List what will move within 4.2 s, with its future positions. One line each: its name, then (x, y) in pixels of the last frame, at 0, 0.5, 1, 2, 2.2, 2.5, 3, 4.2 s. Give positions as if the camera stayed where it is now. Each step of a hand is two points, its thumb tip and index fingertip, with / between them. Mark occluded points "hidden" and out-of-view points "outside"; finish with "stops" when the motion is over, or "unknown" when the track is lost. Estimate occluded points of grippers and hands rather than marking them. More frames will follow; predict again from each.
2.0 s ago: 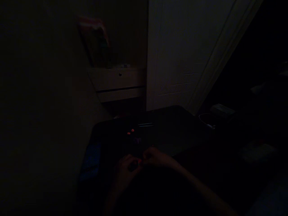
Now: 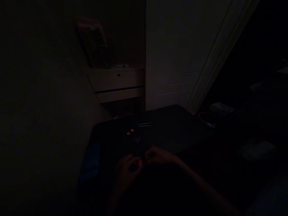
right hand: (145, 165)/(148, 164) (143, 160)/(149, 159) (145, 163)/(149, 163) (143, 155)/(148, 157) (143, 157)/(148, 158) stops

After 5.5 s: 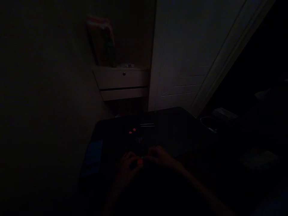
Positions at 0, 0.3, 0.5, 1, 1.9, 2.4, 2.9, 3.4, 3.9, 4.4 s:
right hand: (144, 157)/(149, 160) (144, 160)/(149, 162) (144, 161)/(149, 163) (145, 164)/(149, 164) (143, 161)/(148, 162) (143, 163)/(149, 163) (141, 163)/(146, 163) (141, 163)/(144, 162) (146, 163)/(149, 163) (143, 161)/(145, 162)

